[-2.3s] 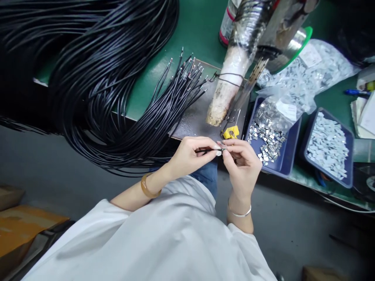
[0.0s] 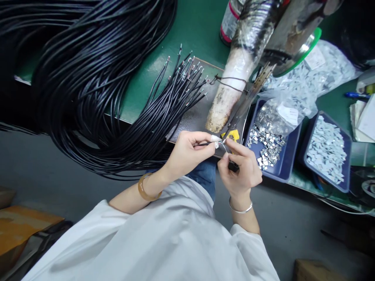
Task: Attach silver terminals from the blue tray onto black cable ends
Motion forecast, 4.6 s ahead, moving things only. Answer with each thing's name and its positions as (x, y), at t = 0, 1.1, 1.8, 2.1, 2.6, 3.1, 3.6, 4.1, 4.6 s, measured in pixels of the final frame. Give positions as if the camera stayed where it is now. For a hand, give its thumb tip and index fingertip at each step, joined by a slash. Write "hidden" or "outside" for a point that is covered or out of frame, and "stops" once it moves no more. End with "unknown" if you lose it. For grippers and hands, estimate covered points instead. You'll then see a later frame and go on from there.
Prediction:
black cable: (203, 144) (203, 145) (202, 147) (205, 153) (200, 156) (202, 156) (203, 147) (204, 146) (200, 176)
small silver terminal: (223, 142) (222, 141) (221, 143) (225, 152) (222, 154) (224, 149) (222, 145) (224, 146) (223, 179)
left hand: (222, 146)/(219, 149) (218, 146)/(220, 147) (219, 148)/(222, 148) (218, 156)/(221, 154) (216, 160)/(220, 166) (217, 154)/(221, 154) (219, 145)/(217, 153) (220, 148)/(221, 152) (209, 155)/(212, 153)
right hand: (223, 154)/(223, 161) (223, 152)/(224, 153) (223, 154)/(224, 156) (229, 152)/(231, 153) (215, 162)/(214, 160) (244, 156)/(246, 153) (224, 152)/(226, 153) (224, 155)/(226, 158) (262, 145)/(264, 148)

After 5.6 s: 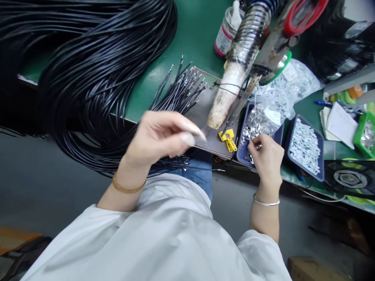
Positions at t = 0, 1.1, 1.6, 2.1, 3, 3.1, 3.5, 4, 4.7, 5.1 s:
black cable: (190, 136) (211, 150) (215, 155) (209, 147) (205, 149) (205, 149) (209, 155) (204, 146) (205, 143) (206, 139)
small silver terminal: (257, 147) (226, 146) (232, 154) (234, 146) (221, 145) (221, 147) (223, 152) (220, 147) (221, 141) (222, 138)
left hand: (198, 133)/(199, 131) (219, 150)/(224, 150) (223, 163)/(223, 160) (225, 149)/(220, 150) (222, 150)/(218, 151) (220, 151)/(218, 153) (219, 156)/(223, 157) (223, 149)/(217, 150) (221, 144)/(219, 145) (219, 141)/(219, 142)
right hand: (251, 143)/(253, 146) (228, 148)/(226, 149) (232, 156)/(230, 160) (239, 151)/(235, 148) (222, 148)/(221, 147) (222, 148)/(221, 148) (222, 151)/(223, 153) (235, 153)/(234, 148) (222, 150)/(223, 151) (222, 146)/(225, 147)

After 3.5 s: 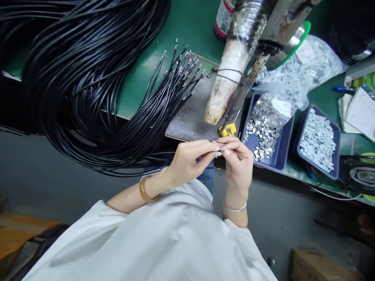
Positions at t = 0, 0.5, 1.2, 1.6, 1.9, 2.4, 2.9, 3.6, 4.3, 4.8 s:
black cable: (206, 154) (201, 144) (201, 140) (202, 136) (202, 136) (203, 138) (201, 138) (202, 138) (203, 140) (202, 142)
small silver terminal: (222, 150) (218, 145) (220, 138) (221, 134) (220, 134) (222, 135) (221, 135) (222, 135) (222, 135) (222, 139)
left hand: (217, 155)/(222, 156) (222, 148)/(215, 148) (219, 141)/(217, 143) (218, 138)/(217, 139) (219, 136)/(218, 139) (218, 139)/(218, 140) (217, 138)/(215, 141) (219, 140)/(214, 142) (217, 139)/(216, 142) (218, 145)/(217, 143)
right hand: (221, 149)/(221, 151) (235, 152)/(234, 147) (221, 148)/(222, 150) (222, 143)/(224, 145) (221, 142)/(223, 143) (222, 143)/(225, 145) (222, 143)/(223, 145) (222, 142)/(224, 144) (223, 141)/(223, 141) (223, 146)/(224, 147)

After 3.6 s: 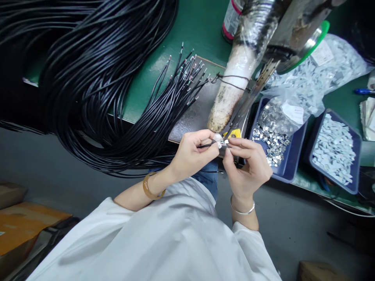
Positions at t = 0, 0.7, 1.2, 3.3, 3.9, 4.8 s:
black cable: (205, 145) (206, 147) (204, 149) (201, 186) hidden hidden
black cable: hidden hidden hidden hidden (180, 113) (204, 156)
small silver terminal: (226, 143) (226, 142) (226, 146) (215, 188) hidden hidden
left hand: (222, 147)/(218, 149) (221, 146)/(220, 149) (221, 153)/(220, 151) (213, 189)/(215, 188) (171, 121)/(174, 119) (222, 158)/(220, 155)
right hand: (226, 150)/(227, 152) (227, 149)/(226, 149) (227, 153)/(228, 155) (299, 169)/(299, 157) (263, 147)/(267, 152) (265, 146)/(266, 149)

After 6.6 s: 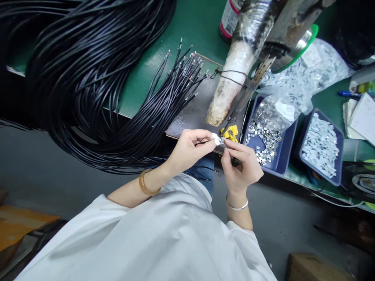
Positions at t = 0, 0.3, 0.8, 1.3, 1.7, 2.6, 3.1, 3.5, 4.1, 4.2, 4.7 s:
black cable: (202, 142) (204, 137) (204, 136) (204, 138) (204, 136) (204, 139) (205, 137) (205, 139) (208, 147) (209, 148) (199, 147)
left hand: (222, 144)/(222, 145) (220, 139)/(219, 143) (219, 138)/(219, 141) (219, 138)/(218, 144) (220, 138)/(219, 142) (217, 141)/(218, 144) (218, 139)/(218, 142) (219, 141)/(218, 143) (219, 148)/(220, 144) (219, 150)/(217, 150) (218, 147)/(215, 152)
right hand: (224, 150)/(225, 151) (224, 147)/(223, 150) (222, 147)/(221, 151) (224, 146)/(225, 149) (223, 145)/(222, 147) (223, 147)/(223, 147) (224, 145)/(223, 146) (224, 145)/(224, 146) (229, 145)/(230, 146) (231, 144)/(233, 146) (221, 151)/(222, 153)

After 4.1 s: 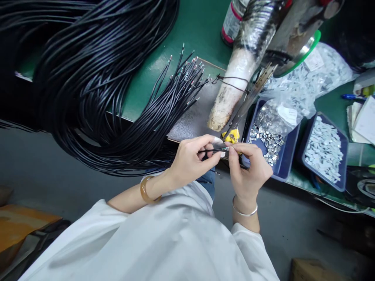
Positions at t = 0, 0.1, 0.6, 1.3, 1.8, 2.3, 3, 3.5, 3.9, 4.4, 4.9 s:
black cable: (209, 151) (210, 152) (200, 151) (204, 146) (203, 146) (206, 156) (204, 146) (202, 146) (208, 172) hidden hidden
black cable: hidden hidden hidden hidden hidden hidden hidden hidden hidden (172, 110) (83, 57)
small silver terminal: (226, 148) (227, 151) (219, 150) (224, 141) (225, 144) (224, 147) (224, 142) (223, 144) (222, 172) hidden hidden
left hand: (220, 153)/(221, 148) (220, 154)/(218, 155) (219, 152)/(216, 157) (218, 143)/(220, 147) (220, 145)/(218, 151) (214, 156)/(225, 151) (218, 145)/(219, 149) (218, 145)/(220, 147) (216, 175)/(218, 177) (172, 114)/(173, 110) (115, 96)/(115, 103)
right hand: (231, 149)/(231, 151) (232, 149)/(234, 151) (222, 156)/(223, 158) (223, 146)/(224, 146) (231, 154)/(234, 151) (221, 152)/(221, 155) (223, 152)/(224, 152) (221, 151)/(221, 152) unknown

